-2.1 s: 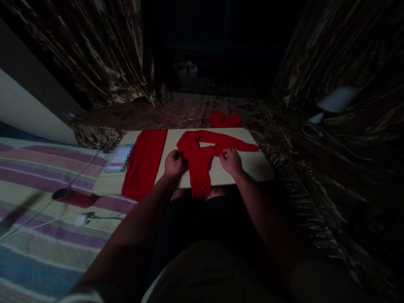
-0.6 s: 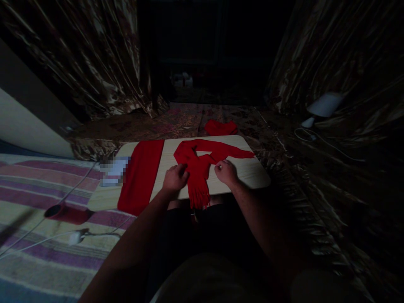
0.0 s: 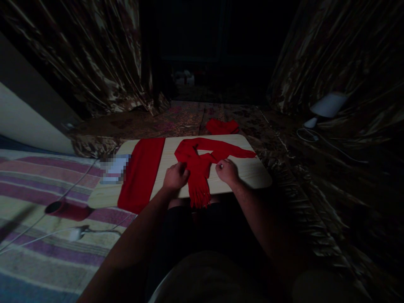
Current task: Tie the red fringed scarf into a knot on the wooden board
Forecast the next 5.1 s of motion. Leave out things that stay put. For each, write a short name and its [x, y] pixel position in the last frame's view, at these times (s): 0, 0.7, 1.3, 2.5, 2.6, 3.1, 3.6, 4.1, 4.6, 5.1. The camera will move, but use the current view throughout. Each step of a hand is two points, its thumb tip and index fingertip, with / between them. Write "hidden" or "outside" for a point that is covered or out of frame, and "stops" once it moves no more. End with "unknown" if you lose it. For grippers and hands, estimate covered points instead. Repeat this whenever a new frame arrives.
red fringed scarf: [198, 162] [198, 162] [198, 162] [197, 156] [197, 153] [202, 149] [206, 158] stops
left hand: [187, 170]/[185, 168] [187, 170]/[186, 168] [188, 174]/[187, 162] [190, 172]/[187, 156] [190, 172]/[187, 155] [190, 173]/[182, 153] [189, 173]/[192, 165] [189, 174]/[192, 162] stops
right hand: [219, 166]/[218, 167] [219, 165]/[218, 167] [218, 166]/[217, 167] [200, 164]/[201, 166] [195, 163]/[198, 160] [188, 157]/[186, 157] [223, 138]/[226, 137] [220, 152]/[216, 150] [215, 154]/[214, 147] [224, 141]/[227, 131]

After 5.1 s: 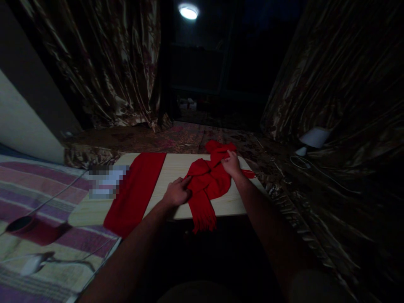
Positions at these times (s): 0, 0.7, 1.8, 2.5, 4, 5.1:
red fringed scarf: [209, 176] [207, 181] [203, 177] [199, 168] [200, 168] [201, 165]
left hand: [188, 190]/[189, 177] [188, 183]/[186, 180] [179, 182]/[178, 173] [185, 183]/[188, 180] [163, 172]/[157, 170] [173, 175]/[170, 174]
right hand: [224, 160]/[228, 151] [231, 174]/[234, 172] [220, 174]/[222, 170] [188, 191]/[192, 171] [239, 157]/[239, 158] [218, 174]/[214, 167]

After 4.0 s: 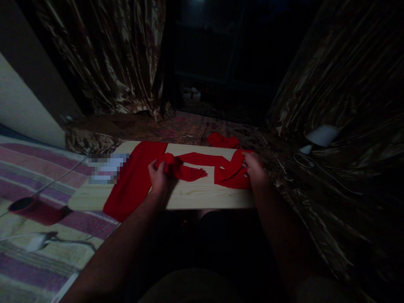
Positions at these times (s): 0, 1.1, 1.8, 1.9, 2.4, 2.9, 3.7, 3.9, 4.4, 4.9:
red fringed scarf: [202, 160] [203, 157] [197, 156] [198, 155] [198, 167] stops
left hand: [164, 161]/[158, 160] [174, 166]/[171, 164] [155, 154]/[148, 154] [154, 154]/[146, 155] [146, 164]/[139, 160] unknown
right hand: [243, 151]/[242, 152] [220, 167]/[216, 160] [242, 157]/[238, 156] [245, 157]/[241, 156] [247, 158]/[248, 158] [235, 159]/[232, 157] [223, 169]/[219, 169] [223, 167]/[220, 170] [225, 165]/[223, 166] [224, 170]/[224, 172]

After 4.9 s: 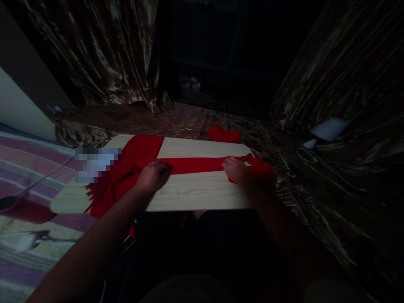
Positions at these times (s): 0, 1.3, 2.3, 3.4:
left hand: [169, 169]/[168, 172] [167, 170]/[168, 173] [171, 176]/[175, 173] [175, 179]/[178, 166]
right hand: [225, 167]/[225, 169] [211, 172]/[207, 169] [201, 173]/[200, 160] [216, 176]/[213, 163]

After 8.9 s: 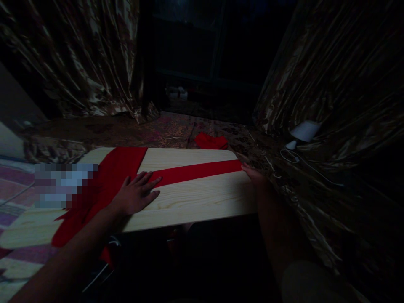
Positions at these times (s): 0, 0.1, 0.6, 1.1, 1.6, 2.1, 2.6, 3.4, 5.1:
red fringed scarf: [197, 172] [197, 171] [197, 171] [199, 169] [191, 172] [190, 170] [191, 172] [186, 172] [191, 172]
right hand: [242, 164]/[242, 160] [243, 165]/[241, 161] [249, 162]/[251, 156] [257, 152]/[256, 149] [229, 139]/[219, 135] [167, 169]/[163, 166] [163, 169]/[157, 171] [212, 166]/[215, 161] unknown

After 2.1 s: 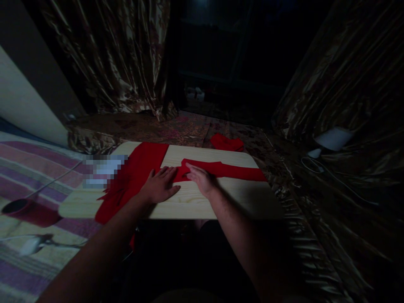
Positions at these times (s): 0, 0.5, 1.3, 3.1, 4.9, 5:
right hand: [190, 166]/[186, 163] [186, 165]/[179, 166] [231, 168]/[234, 162] unknown

